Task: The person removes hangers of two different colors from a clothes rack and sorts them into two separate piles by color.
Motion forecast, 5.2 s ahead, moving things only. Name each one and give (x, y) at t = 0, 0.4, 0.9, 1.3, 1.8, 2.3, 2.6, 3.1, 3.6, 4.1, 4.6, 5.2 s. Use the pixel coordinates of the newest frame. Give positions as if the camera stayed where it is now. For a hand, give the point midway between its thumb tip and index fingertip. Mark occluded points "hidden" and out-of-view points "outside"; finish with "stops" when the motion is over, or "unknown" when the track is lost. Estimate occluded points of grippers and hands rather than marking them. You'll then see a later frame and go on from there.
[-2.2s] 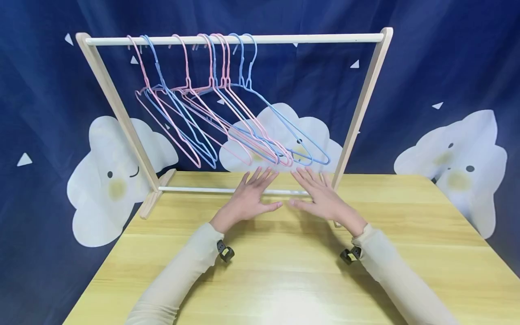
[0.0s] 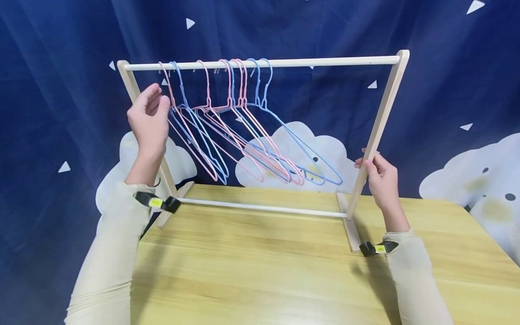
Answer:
pink wire hanger: (187, 134) (188, 133) (186, 127) (192, 127) (212, 163) (248, 218) (273, 239) (304, 256) (321, 269) (328, 264) stops
left hand: (159, 88) (168, 94) (173, 90) (173, 82) (196, 122) (245, 191) (276, 216) (306, 225) (324, 239) (329, 240) stops

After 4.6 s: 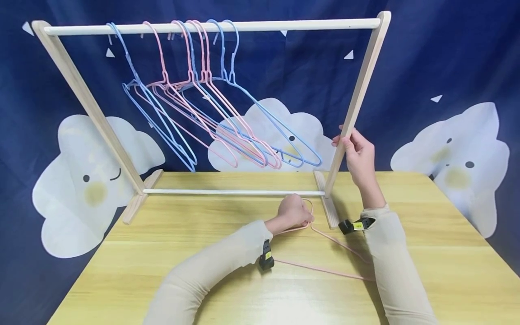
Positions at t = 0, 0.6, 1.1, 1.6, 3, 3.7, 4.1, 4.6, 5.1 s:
pink wire hanger: (181, 111) (181, 111) (181, 111) (181, 111) (232, 146) (268, 218) (278, 232) (302, 242) (308, 243)
left hand: (311, 222) (311, 221) (289, 196) (166, 82) (222, 106) (276, 197) (283, 203) (307, 213) (307, 219)

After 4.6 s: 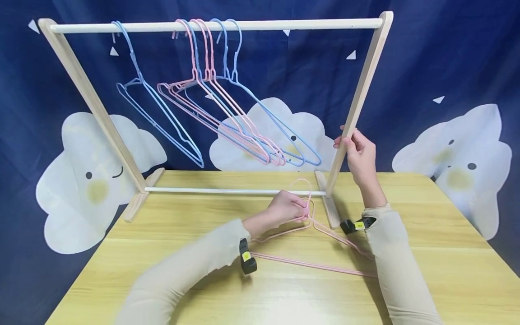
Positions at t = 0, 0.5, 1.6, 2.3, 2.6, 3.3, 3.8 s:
left hand: (308, 213) (308, 219) (296, 230) (232, 105) (188, 63) (188, 60) (197, 60)

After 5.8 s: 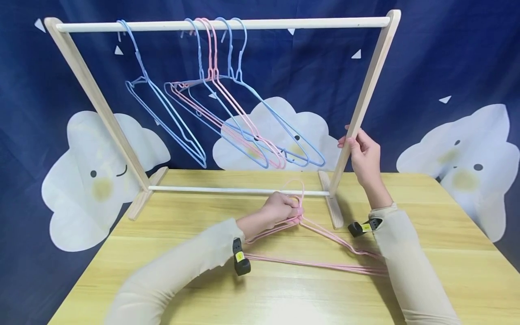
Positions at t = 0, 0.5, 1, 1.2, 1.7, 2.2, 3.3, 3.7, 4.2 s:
pink wire hanger: (223, 108) (223, 108) (223, 108) (223, 108) (223, 108) (223, 108) (217, 110) (211, 115) (218, 102)
left hand: (302, 213) (300, 219) (299, 221) (300, 222) (295, 210) (239, 98) (210, 67) (201, 66) (206, 51)

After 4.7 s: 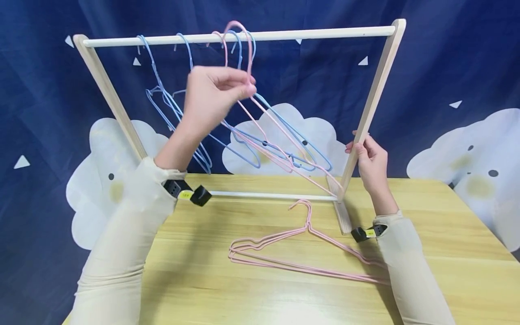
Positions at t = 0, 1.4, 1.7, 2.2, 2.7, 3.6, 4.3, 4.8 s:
pink wire hanger: (257, 128) (298, 243) (296, 238) (304, 244) (306, 245) (307, 248) stops
left hand: (252, 83) (302, 211) (298, 209) (304, 213) (305, 216) (306, 224) (305, 225) (305, 200)

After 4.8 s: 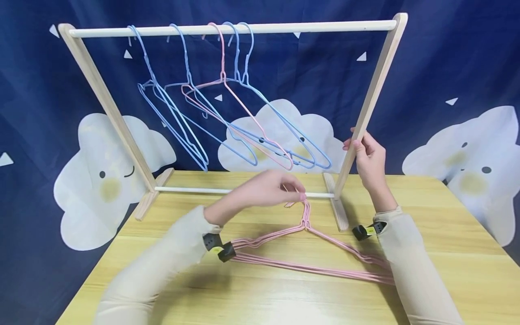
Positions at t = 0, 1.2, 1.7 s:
left hand: (304, 198) (224, 72) (223, 71)

